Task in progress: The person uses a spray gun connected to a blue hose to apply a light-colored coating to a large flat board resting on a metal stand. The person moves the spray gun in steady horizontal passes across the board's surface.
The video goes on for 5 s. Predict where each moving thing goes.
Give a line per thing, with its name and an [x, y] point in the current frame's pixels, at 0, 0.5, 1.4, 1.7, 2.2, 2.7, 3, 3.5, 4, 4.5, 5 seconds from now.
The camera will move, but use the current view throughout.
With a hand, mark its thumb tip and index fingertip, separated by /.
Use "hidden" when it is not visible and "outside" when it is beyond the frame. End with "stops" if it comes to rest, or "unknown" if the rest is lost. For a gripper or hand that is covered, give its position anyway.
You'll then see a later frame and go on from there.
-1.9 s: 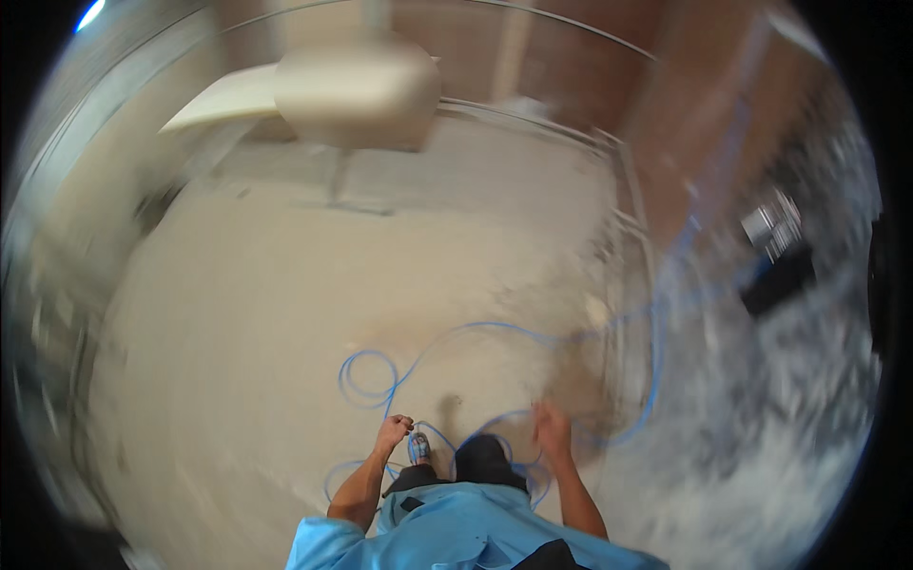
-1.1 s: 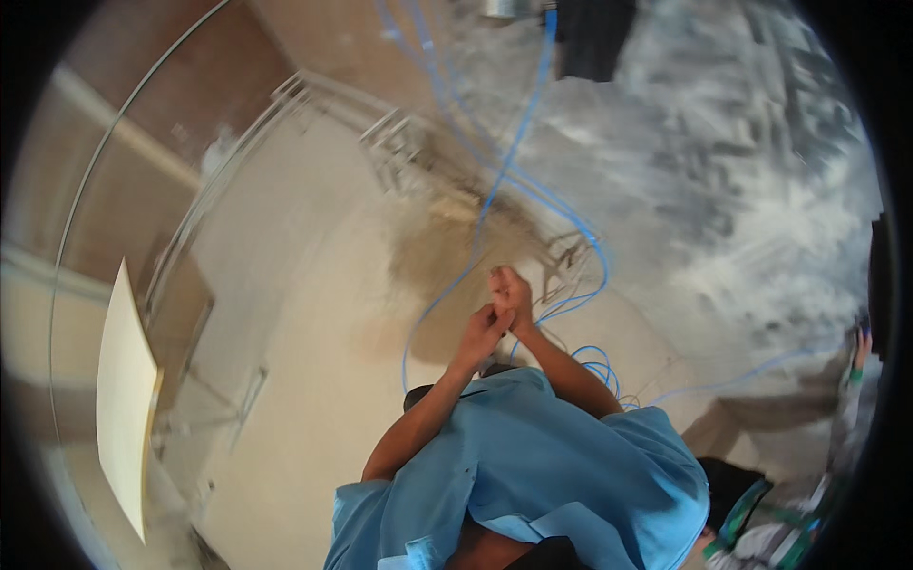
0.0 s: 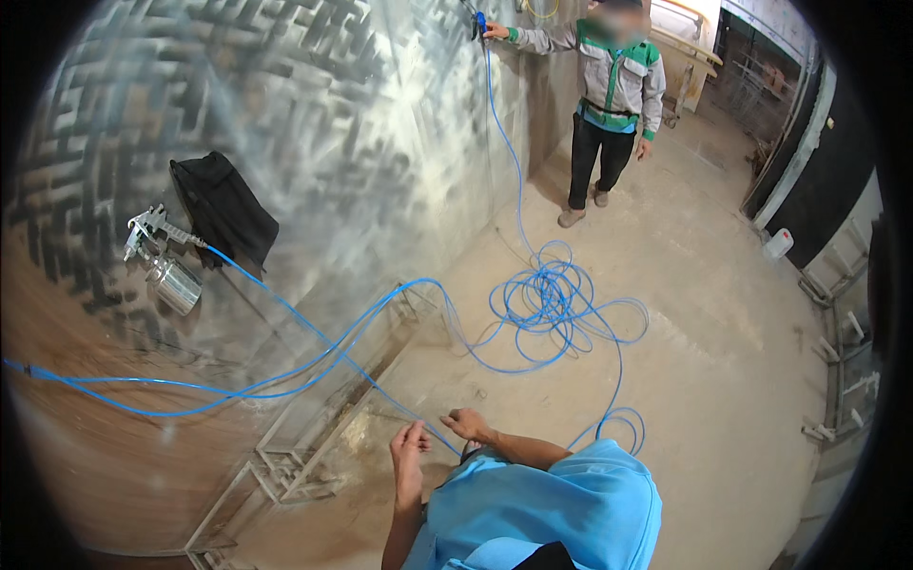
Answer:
silver spray gun with metal cup: [160, 256] [160, 256] hidden hidden hidden [285, 256] [408, 423] outside outside hidden hidden
blue air hose: [375, 386] [375, 386] [371, 406] [363, 403] [366, 406] [393, 424] [412, 444] [498, 452] outside outside outside
left hand: [418, 424]/[423, 426] [291, 400]/[298, 404] [195, 266]/[169, 274] [183, 266]/[154, 278] [178, 263]/[144, 284] [250, 282]/[282, 269] [389, 371]/[423, 396] [580, 526]/[572, 554] outside [663, 498]/[659, 492] [754, 514]/[746, 525]
right hand: [441, 418]/[454, 423] [494, 403]/[497, 411] [422, 454]/[420, 464] [421, 438]/[419, 447] [423, 454]/[422, 464] [415, 401]/[435, 393] [402, 455]/[442, 428] outside unknown

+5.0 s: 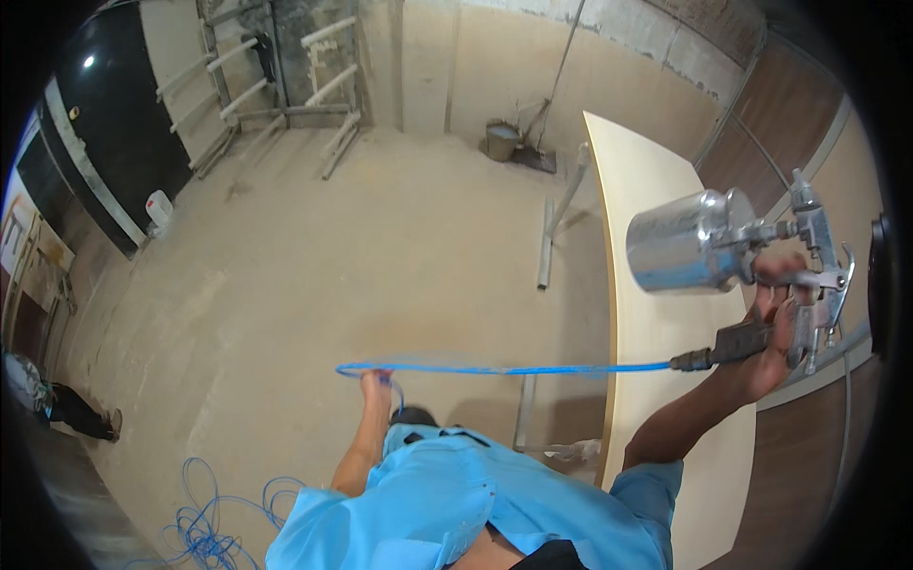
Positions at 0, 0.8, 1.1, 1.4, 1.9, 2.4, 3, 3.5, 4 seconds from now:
silver spray gun with metal cup: [742, 242] [674, 85] [621, 72] [602, 52] [593, 52] [620, 56] [654, 76] [657, 126] [660, 137]
blue air hose: [492, 370] [523, 137] [534, 116] [540, 95] [535, 73] [557, 81] [594, 97] [600, 128] [607, 135]
left hand: [354, 362]/[377, 366] [439, 136]/[454, 144] [430, 122]/[431, 131] [443, 117]/[447, 123] [469, 97]/[470, 101] [484, 103]/[485, 105] [527, 120]/[528, 122] [519, 125]/[518, 131] [532, 133]/[527, 140]
right hand: [791, 316]/[797, 274] [701, 87]/[704, 83] [640, 73]/[644, 67] [607, 54]/[613, 49] [596, 51]/[607, 48] [626, 52]/[631, 53] [658, 70]/[665, 72] [662, 122]/[667, 123] [666, 132]/[668, 132]

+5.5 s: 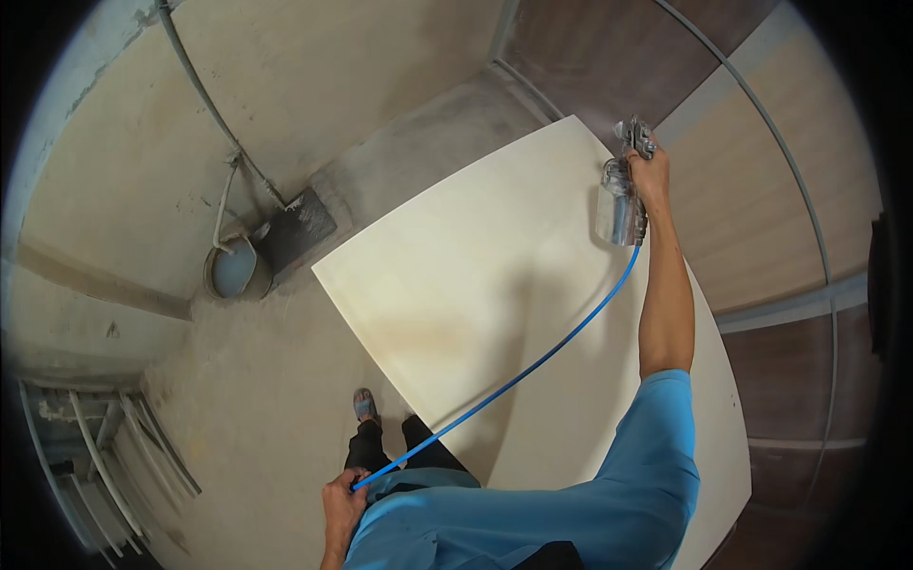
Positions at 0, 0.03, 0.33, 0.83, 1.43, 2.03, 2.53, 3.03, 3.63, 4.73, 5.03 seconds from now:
silver spray gun with metal cup: [621, 180] [622, 181] [618, 204] [588, 297] [657, 236] [668, 266] [704, 314] [658, 219] [660, 235] [700, 297] [686, 282]
blue air hose: [514, 382] [515, 382] [526, 405] [549, 470] [524, 390] [536, 407] [562, 424] [544, 380] [557, 391] [583, 424] [579, 423]
left hand: [364, 479]/[361, 474] [364, 479]/[362, 474] [359, 473]/[357, 470] [351, 424]/[356, 421] [350, 443]/[349, 439] [366, 456]/[367, 448] [402, 457]/[404, 450] [388, 453]/[388, 451] [395, 462]/[391, 464] [401, 442]/[398, 448] [404, 456]/[406, 458]
right hand: [629, 149]/[632, 133] [632, 149]/[634, 134] [629, 184]/[628, 169] [615, 294]/[608, 259] [672, 217]/[681, 201] [687, 243]/[686, 242] [722, 295]/[725, 289] [681, 200]/[679, 203] [677, 212]/[676, 212] [719, 281]/[718, 284] [704, 264]/[704, 263]

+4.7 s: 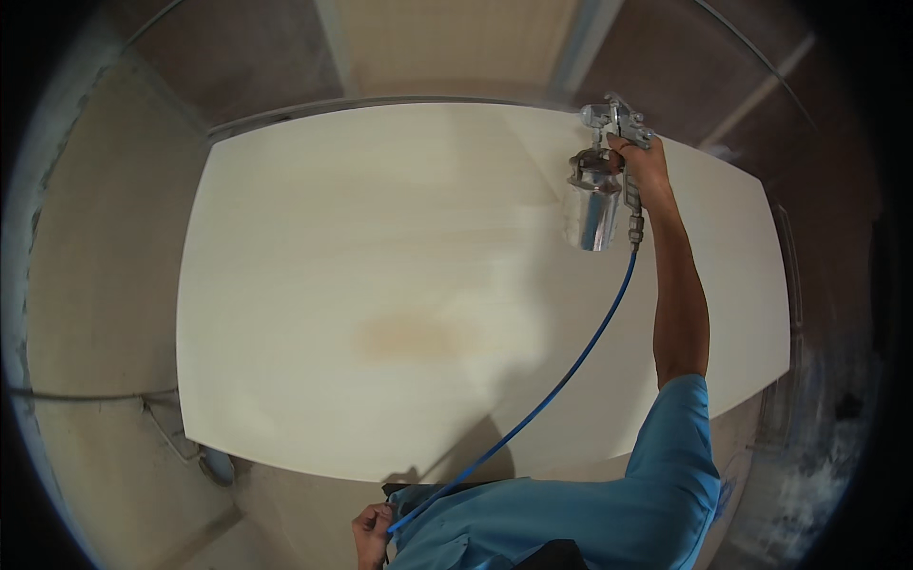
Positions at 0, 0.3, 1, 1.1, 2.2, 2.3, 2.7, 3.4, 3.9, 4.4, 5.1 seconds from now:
silver spray gun with metal cup: [599, 171] [569, 168] [561, 169] [574, 173] [578, 208] [577, 199] [547, 176] [652, 236] [658, 231] [588, 190] [575, 183]
blue air hose: [539, 408] [535, 408] [521, 394] [507, 395] [500, 422] [507, 418] [482, 389] [502, 409] [523, 412] [511, 401] [504, 428]
left hand: [386, 508]/[392, 513] [396, 520]/[404, 519] [401, 526]/[414, 526] [371, 506]/[383, 509] [348, 518]/[355, 519] [362, 521]/[369, 523] [383, 512]/[400, 515] [337, 462]/[344, 470] [364, 482]/[368, 486] [390, 515]/[395, 518] [390, 554]/[396, 556]
right hand: [606, 137]/[608, 141] [574, 134]/[573, 132] [564, 135]/[563, 121] [584, 142]/[584, 130] [594, 175]/[594, 175] [596, 169]/[595, 168] [574, 140]/[578, 139] [667, 208]/[669, 203] [679, 201]/[676, 201] [606, 161]/[608, 163] [593, 145]/[592, 145]

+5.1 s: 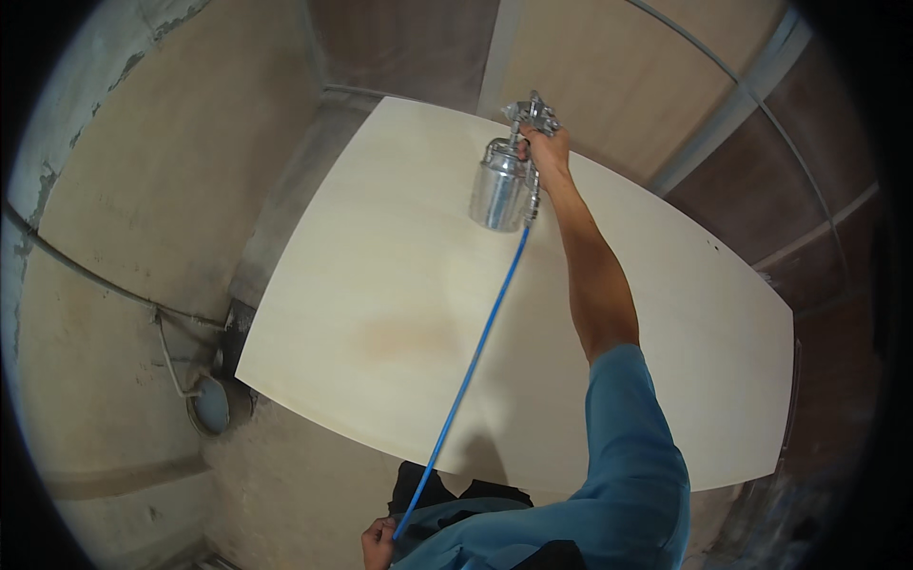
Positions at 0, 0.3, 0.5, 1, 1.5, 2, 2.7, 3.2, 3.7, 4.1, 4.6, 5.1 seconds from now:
silver spray gun with metal cup: [508, 160] [496, 163] [565, 189] [624, 257] [501, 185] [502, 181] [618, 254] [548, 207] [469, 183] [489, 207] [599, 267] [563, 235]
blue air hose: [465, 383] [441, 366] [443, 377] [483, 420] [446, 373] [442, 367] [444, 378] [408, 359] [434, 369] [385, 368] [425, 379] [411, 360]
left hand: [390, 520]/[396, 522] [344, 495]/[350, 498] [317, 476]/[323, 479] [311, 464]/[316, 468] [339, 484]/[348, 488] [332, 468]/[341, 470] [307, 406]/[310, 411] [291, 406]/[297, 412] [345, 481]/[354, 485] [281, 415]/[285, 424] [302, 384]/[304, 395] [297, 385]/[302, 395]
right hand: [521, 123]/[520, 123] [507, 135]/[509, 133] [577, 161]/[579, 158] [642, 236]/[643, 229] [516, 154]/[517, 154] [519, 158]/[520, 162] [638, 227]/[640, 222] [567, 186]/[567, 188] [474, 155]/[472, 152] [504, 190]/[505, 188] [624, 243]/[627, 239] [586, 219]/[589, 216]

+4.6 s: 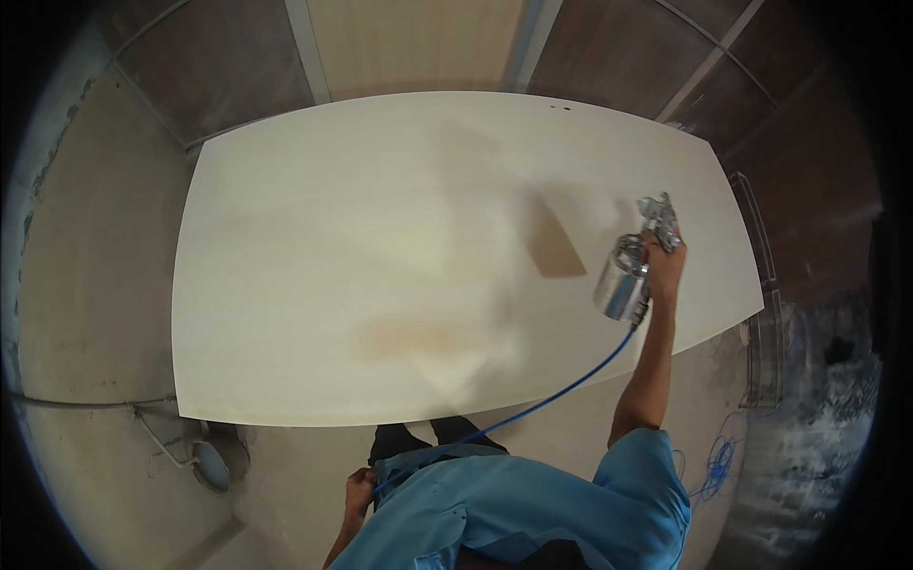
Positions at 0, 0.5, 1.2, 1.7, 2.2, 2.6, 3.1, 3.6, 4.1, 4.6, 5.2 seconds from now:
silver spray gun with metal cup: [632, 258] [592, 238] [465, 219] [536, 209] [626, 214] [559, 214] [525, 215] [521, 218] [579, 214] [528, 234] [540, 215]
blue air hose: [516, 416] [493, 406] [475, 408] [499, 397] [520, 391] [502, 402] [494, 382] [491, 400] [508, 407] [502, 424] [491, 385]
left hand: [372, 468]/[376, 476] [367, 471]/[374, 476] [463, 521]/[472, 516] [412, 501]/[425, 502] [390, 457]/[394, 459] [404, 499]/[413, 502] [407, 487]/[416, 488] [413, 503]/[421, 503] [379, 504]/[389, 506] [412, 537]/[424, 534] [428, 482]/[441, 482]
right hand: [648, 231]/[649, 226] [610, 218]/[611, 214] [470, 186]/[465, 178] [545, 181]/[542, 171] [635, 192]/[647, 169] [576, 193]/[574, 193] [528, 189]/[526, 182] [527, 201]/[519, 185] [591, 187]/[590, 182] [542, 209]/[542, 202] [552, 191]/[550, 184]

